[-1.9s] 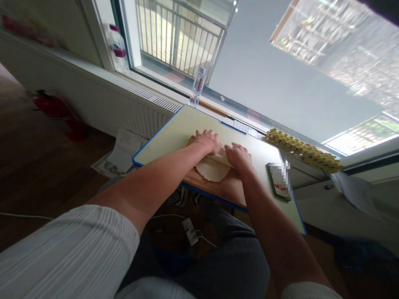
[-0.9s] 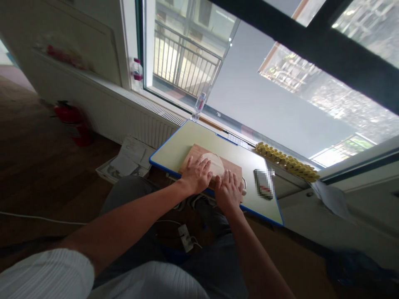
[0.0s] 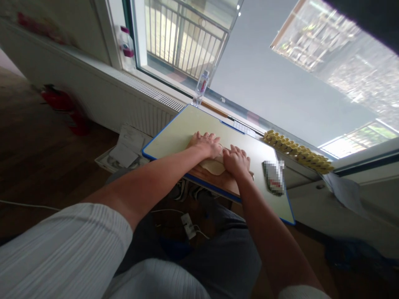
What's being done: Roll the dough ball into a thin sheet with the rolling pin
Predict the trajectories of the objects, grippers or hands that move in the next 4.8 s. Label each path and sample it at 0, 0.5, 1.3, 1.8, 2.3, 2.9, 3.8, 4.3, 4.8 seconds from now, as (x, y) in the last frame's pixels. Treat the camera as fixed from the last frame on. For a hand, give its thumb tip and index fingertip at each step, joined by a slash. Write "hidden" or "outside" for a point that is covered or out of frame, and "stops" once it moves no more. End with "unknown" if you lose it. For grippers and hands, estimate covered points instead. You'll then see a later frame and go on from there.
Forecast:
wooden rolling pin: (222, 159) (221, 152) (221, 148) (222, 149) (218, 161) (214, 175) (221, 153) (222, 147) (222, 152)
left hand: (222, 147)/(221, 139) (223, 132)/(220, 131) (223, 128)/(219, 128) (222, 136)/(219, 133) (219, 149)/(218, 142) (211, 170)/(213, 157) (222, 140)/(219, 136) (222, 140)/(221, 134) (223, 143)/(221, 137)
right hand: (226, 149)/(231, 145) (228, 140)/(227, 141) (226, 140)/(226, 139) (225, 142)/(229, 138) (222, 154)/(227, 152) (217, 180)/(225, 168) (225, 144)/(226, 144) (227, 141)/(228, 140) (224, 145)/(226, 143)

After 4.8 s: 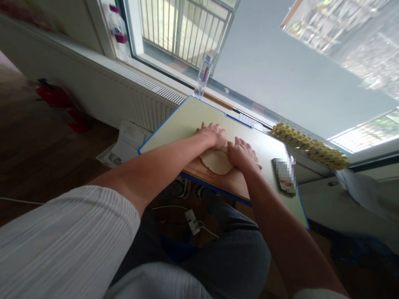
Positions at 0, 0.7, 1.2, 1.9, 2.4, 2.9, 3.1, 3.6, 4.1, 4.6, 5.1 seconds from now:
wooden rolling pin: (227, 149) (222, 170) (214, 160) (218, 150) (220, 148) (218, 149) (217, 150) (214, 158) (213, 171) (218, 163) (224, 153)
left hand: (228, 140)/(226, 133) (215, 167)/(219, 158) (204, 158)/(204, 150) (215, 130)/(213, 127) (217, 123)/(213, 124) (217, 133)/(215, 132) (216, 134)/(215, 128) (210, 143)/(210, 134) (205, 159)/(206, 144) (216, 146)/(217, 138) (227, 134)/(223, 131)
right hand: (229, 142)/(231, 139) (218, 179)/(227, 164) (224, 158)/(226, 153) (225, 141)/(231, 136) (229, 135)/(232, 134) (227, 140)/(231, 137) (227, 144)/(232, 139) (224, 156)/(231, 149) (215, 180)/(227, 165) (225, 165)/(234, 156) (232, 145)/(235, 144)

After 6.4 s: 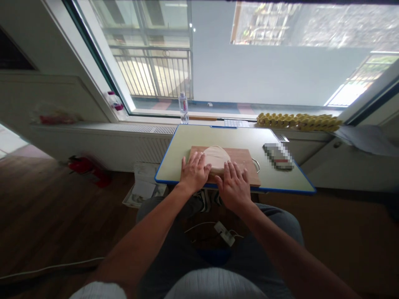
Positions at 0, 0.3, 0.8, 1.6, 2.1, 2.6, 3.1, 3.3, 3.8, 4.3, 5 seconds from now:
wooden rolling pin: (216, 171) (216, 166) (218, 155) (218, 149) (218, 151) (218, 154) (216, 167) (217, 171) (216, 161) (218, 151) (217, 149)
left hand: (210, 163)/(207, 153) (211, 157)/(208, 150) (215, 142)/(213, 142) (214, 128)/(212, 128) (213, 134)/(211, 134) (213, 143)/(212, 141) (211, 161)/(210, 154) (209, 172)/(208, 161) (212, 155)/(213, 150) (216, 141)/(214, 139) (215, 132)/(211, 135)
right hand: (218, 175)/(225, 162) (219, 166)/(226, 156) (219, 147)/(223, 145) (222, 133)/(225, 139) (222, 139)/(225, 141) (221, 147)/(225, 147) (217, 170)/(225, 158) (215, 185)/(223, 168) (219, 160)/(225, 152) (219, 144)/(222, 142) (222, 136)/(223, 139)

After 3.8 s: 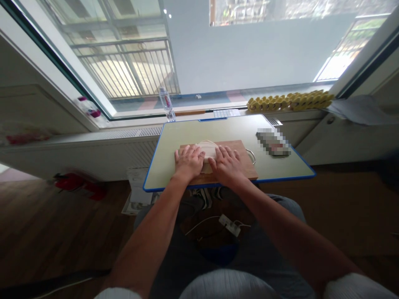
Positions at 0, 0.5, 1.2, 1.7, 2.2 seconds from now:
wooden rolling pin: (208, 159) (209, 147) (208, 145) (210, 148) (209, 167)
left hand: (203, 153)/(203, 147) (205, 137)/(203, 135) (203, 127)/(200, 131) (205, 135)/(203, 136) (206, 166)/(204, 157)
right hand: (210, 158)/(216, 148) (208, 140)/(212, 136) (211, 130)/(213, 133) (212, 138)/(214, 136) (214, 170)/(216, 159)

